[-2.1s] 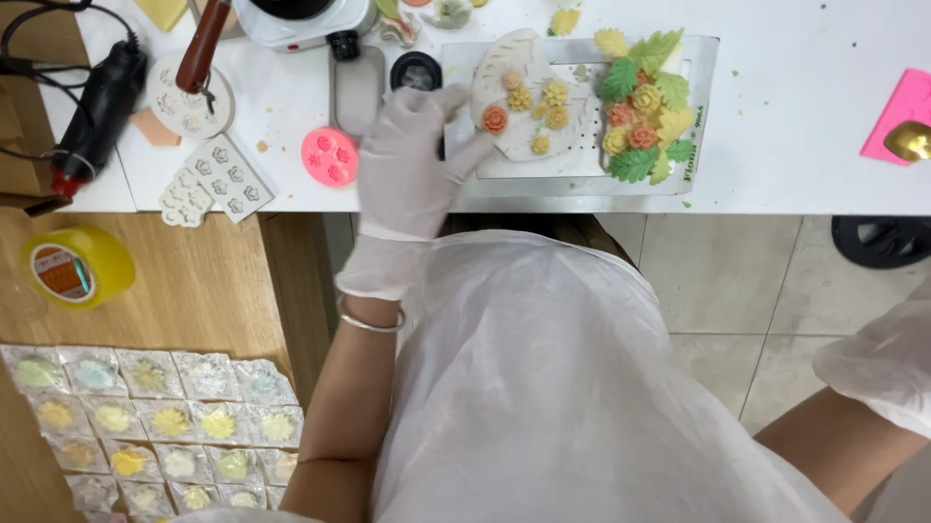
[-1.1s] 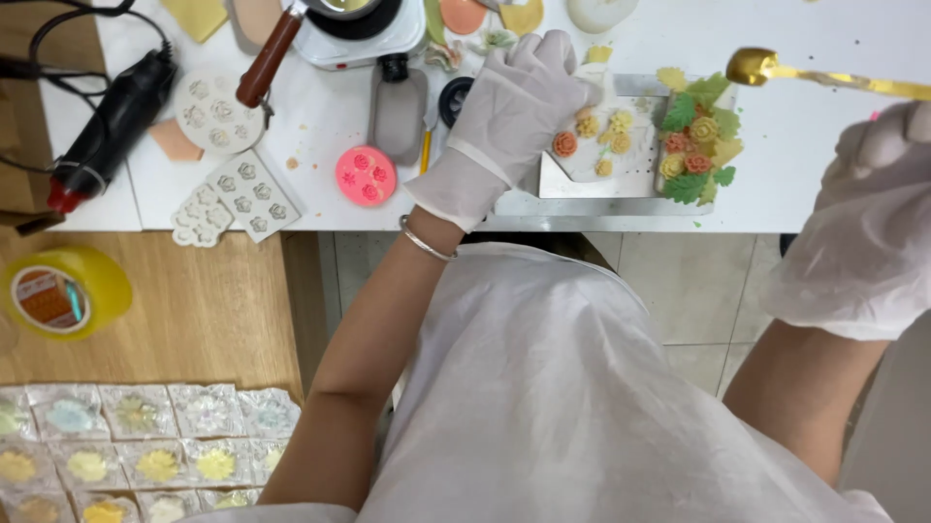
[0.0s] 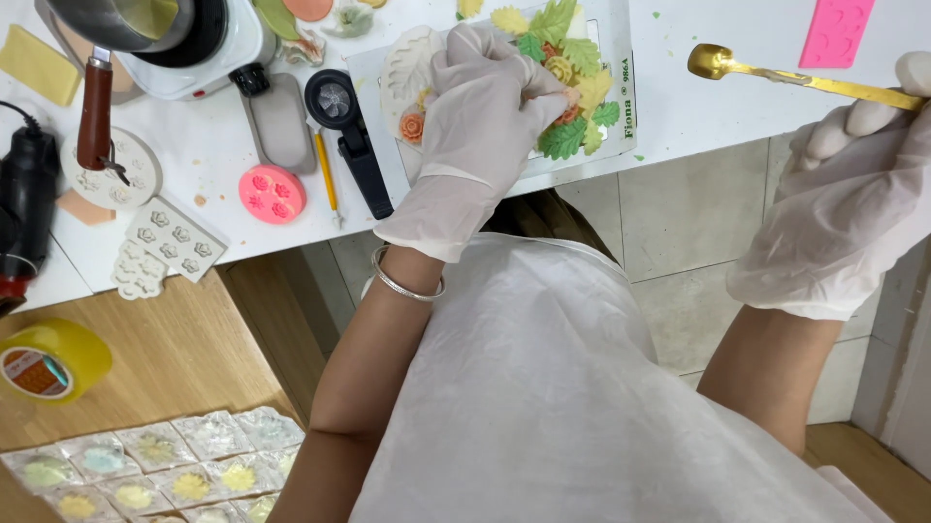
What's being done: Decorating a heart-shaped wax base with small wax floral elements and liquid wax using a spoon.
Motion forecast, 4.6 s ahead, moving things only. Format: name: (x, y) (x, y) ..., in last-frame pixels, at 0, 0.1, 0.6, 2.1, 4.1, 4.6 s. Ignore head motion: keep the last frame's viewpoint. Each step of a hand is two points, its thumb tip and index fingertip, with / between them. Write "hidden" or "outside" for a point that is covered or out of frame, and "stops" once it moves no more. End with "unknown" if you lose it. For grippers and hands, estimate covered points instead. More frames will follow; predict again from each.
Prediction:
gold spoon: (807, 81) (811, 71) (816, 60) (401, 10) outside outside
small peach wax flower: hidden hidden (553, 94) (498, 36) stops
left hand: (566, 102)/(544, 97) (562, 102)/(547, 94) (548, 97)/(531, 97) (329, 212)/(316, 215) outside (85, 250)/(100, 243)
right hand: outside/(880, 119) outside/(881, 112) outside/(886, 99) outside (634, 329)/(612, 269) outside

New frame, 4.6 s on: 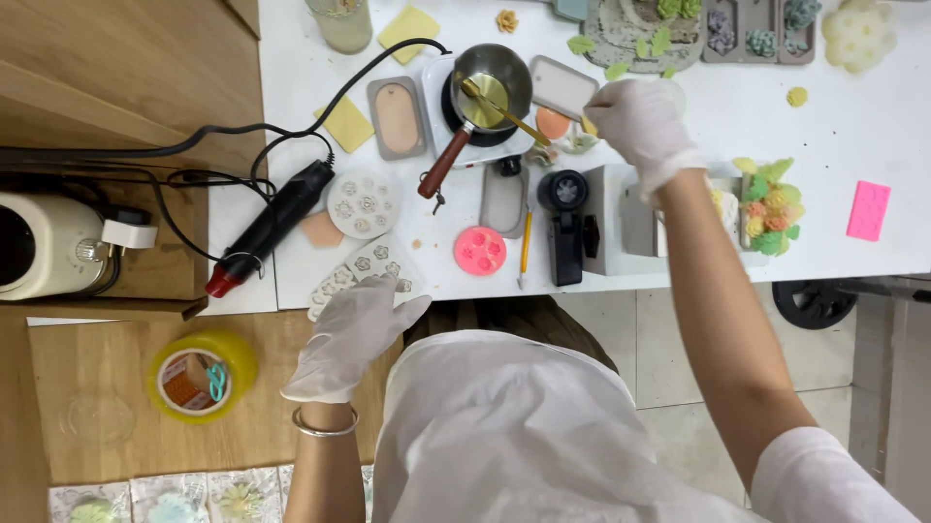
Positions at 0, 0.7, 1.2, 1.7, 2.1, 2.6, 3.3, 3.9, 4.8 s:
gold spoon: (505, 112) (505, 112) (505, 127) (260, 198) (242, 253) (267, 184) (182, 253) (349, 123) (417, 81)
steel saucepan with wooden handle: (490, 87) (490, 87) (474, 111) (209, 206) (191, 270) (213, 193) (116, 268) (299, 115) (384, 54)
left hand: (423, 299)/(393, 294) (439, 154)/(408, 150) (468, 166)/(477, 201) (268, 282)/(299, 301) (242, 340)/(283, 350) (255, 273)/(294, 291) (179, 342)/(229, 350) (313, 205)/(344, 235) (380, 147)/(397, 172)
right hand: (590, 112)/(589, 111) (542, 134)/(537, 130) (571, 138)/(563, 145) (452, 272)/(443, 246) (383, 226)/(363, 193) (455, 215)/(450, 191) (343, 231)/(360, 145) (638, 87)/(634, 75) (643, 112)/(648, 113)

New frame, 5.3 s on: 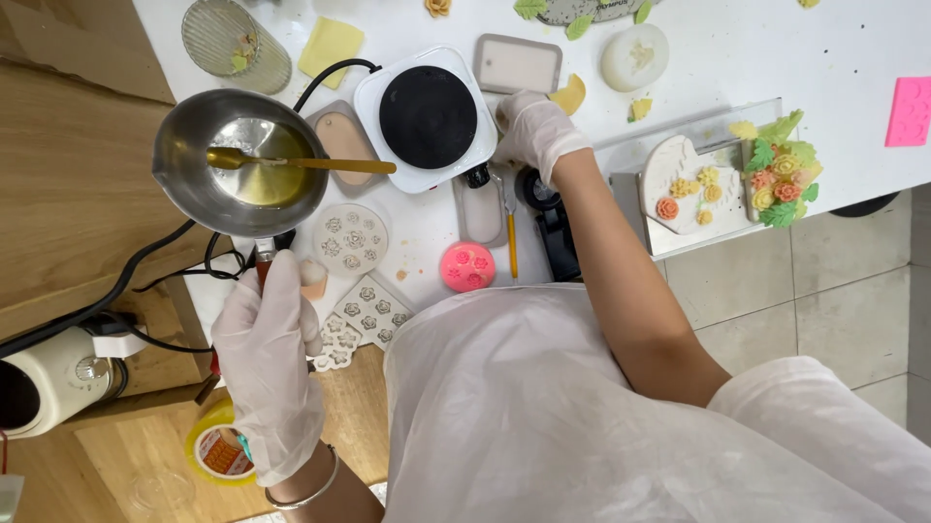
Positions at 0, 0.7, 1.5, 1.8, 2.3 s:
gold spoon: (301, 163) (288, 188) (261, 193) (274, 201) (357, 201)
steel saucepan with wooden handle: (242, 164) (232, 193) (207, 199) (216, 212) (306, 201)
flat green wax piece: (536, 108) (564, 68) hidden hidden (626, 132)
left hand: (282, 259)/(310, 271) (277, 284)/(303, 298) (258, 289)/(283, 299) (268, 301)/(293, 311) (327, 281)/(348, 300)
right hand: (505, 149)/(511, 127) (585, 72)/(583, 65) (607, 57)/(606, 55) (557, 85)/(562, 80) (614, 278)/(597, 222)

